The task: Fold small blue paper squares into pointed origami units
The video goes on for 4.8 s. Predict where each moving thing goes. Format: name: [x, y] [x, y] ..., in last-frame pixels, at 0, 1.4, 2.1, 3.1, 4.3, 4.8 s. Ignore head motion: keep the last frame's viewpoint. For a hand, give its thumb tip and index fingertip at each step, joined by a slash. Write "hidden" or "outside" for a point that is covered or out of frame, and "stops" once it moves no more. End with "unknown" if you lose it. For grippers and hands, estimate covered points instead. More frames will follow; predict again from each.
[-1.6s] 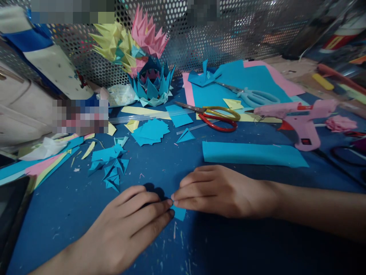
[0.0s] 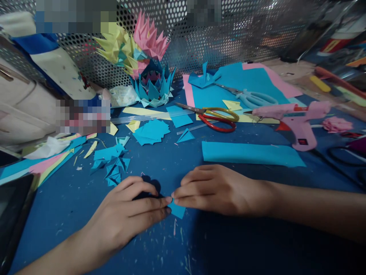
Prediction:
small blue paper square: [177, 208] [172, 207] [183, 213] [181, 207] [179, 207] [179, 204]
left hand: [158, 216]/[174, 213] [166, 249]/[172, 218] [164, 236]/[175, 220] [175, 242]/[183, 227] [165, 235]/[178, 218] [166, 236]/[183, 218]
right hand: [195, 204]/[177, 204] [189, 213]/[176, 205] [180, 206]/[185, 199] [181, 199]/[185, 198] [171, 194]/[181, 192] [171, 194]/[182, 191]

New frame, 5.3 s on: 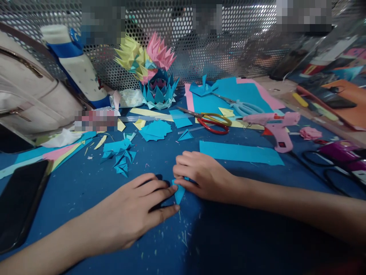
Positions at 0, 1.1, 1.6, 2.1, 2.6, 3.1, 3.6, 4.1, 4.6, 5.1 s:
small blue paper square: [180, 190] [179, 185] [181, 186] [180, 189] [191, 196] [190, 186] [184, 188] [181, 187] stops
left hand: [160, 214]/[182, 207] [160, 212]/[182, 203] [162, 211]/[183, 203] [159, 206]/[174, 199] [161, 205]/[178, 196] [158, 202]/[185, 186] [156, 205]/[181, 193] [153, 193]/[176, 186] [160, 206]/[177, 196] [162, 211]/[178, 201]
right hand: [173, 180]/[180, 180] [192, 195]/[187, 189] [203, 181]/[195, 179] [184, 190]/[178, 181] [184, 198]/[188, 194] [186, 187]/[173, 178] [185, 179]/[180, 179] [188, 180]/[180, 182] [191, 191]/[179, 191] [194, 189]/[182, 191]

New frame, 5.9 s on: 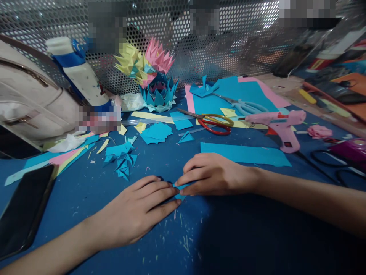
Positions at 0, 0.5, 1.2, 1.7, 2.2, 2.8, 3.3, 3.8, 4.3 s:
left hand: [164, 213]/[182, 203] [166, 219]/[182, 206] [168, 223]/[183, 207] [170, 227]/[185, 207] [163, 210]/[182, 200] [157, 201]/[182, 186] [157, 199]/[178, 198] [153, 206]/[170, 198] [162, 218]/[175, 204]
right hand: [195, 194]/[182, 193] [190, 200]/[178, 192] [178, 198]/[164, 187] [202, 196]/[200, 192] [183, 189]/[185, 183] [182, 185]/[179, 175] [185, 183]/[183, 184] [188, 196]/[178, 193] [186, 200]/[178, 193]

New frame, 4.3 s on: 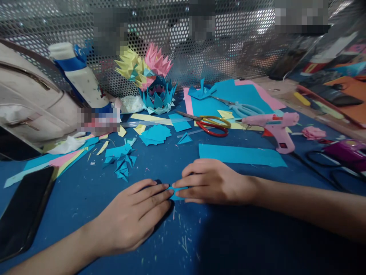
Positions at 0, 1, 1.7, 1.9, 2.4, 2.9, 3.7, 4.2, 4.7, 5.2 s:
small blue paper square: [177, 193] [177, 193] [176, 193] [176, 193] [177, 192] [178, 192] [181, 198] [178, 190] [177, 198] [178, 203]
left hand: [160, 218]/[174, 204] [163, 215]/[176, 203] [162, 214]/[177, 201] [163, 214]/[176, 201] [164, 215]/[179, 201] [167, 219]/[179, 202] [167, 225]/[178, 204] [171, 190]/[172, 185] [169, 186]/[164, 193] [165, 202]/[176, 203]
right hand: [185, 200]/[177, 193] [188, 204]/[178, 198] [192, 206]/[179, 202] [192, 207]/[179, 200] [192, 205]/[179, 200] [189, 201]/[187, 193] [179, 206]/[165, 189] [174, 198]/[178, 186] [182, 195]/[191, 196] [187, 198]/[178, 197]

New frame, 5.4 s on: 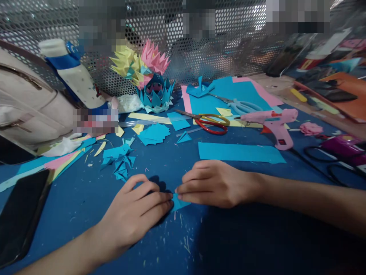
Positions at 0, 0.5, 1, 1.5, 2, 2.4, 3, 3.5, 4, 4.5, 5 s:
small blue paper square: [179, 202] [178, 201] [179, 201] [175, 203] [177, 204] [177, 202] [176, 193] [175, 200] [177, 198] [178, 202] [185, 202]
left hand: [165, 205]/[175, 203] [166, 203]/[174, 202] [169, 212]/[176, 208] [166, 230]/[172, 212] [166, 220]/[170, 216] [179, 210]/[173, 200] [167, 191]/[167, 195] [162, 198]/[181, 205] [168, 190]/[170, 187] [169, 197]/[173, 190] [172, 209]/[179, 199]
right hand: [194, 198]/[182, 202] [193, 200]/[183, 202] [194, 202]/[183, 205] [185, 220]/[172, 200] [190, 200]/[192, 198] [182, 214]/[184, 193] [181, 187]/[181, 189] [181, 198]/[173, 182] [181, 194]/[176, 184] [182, 190]/[179, 186] [183, 191]/[183, 187]

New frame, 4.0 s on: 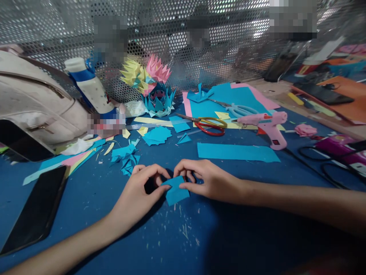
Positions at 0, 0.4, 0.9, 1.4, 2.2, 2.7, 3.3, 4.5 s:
small blue paper square: [176, 190] [178, 194] [183, 194] stops
left hand: [169, 182]/[170, 180] [170, 189]/[173, 183] [172, 198]/[178, 191] [167, 197]/[177, 190] [167, 202]/[175, 192] [167, 203]/[175, 193] [169, 203]/[176, 192] [169, 202]/[179, 191]
right hand: [180, 187]/[176, 178] [182, 184]/[179, 181] [183, 185]/[182, 182] [185, 184]/[181, 185] [187, 185]/[180, 185] unknown

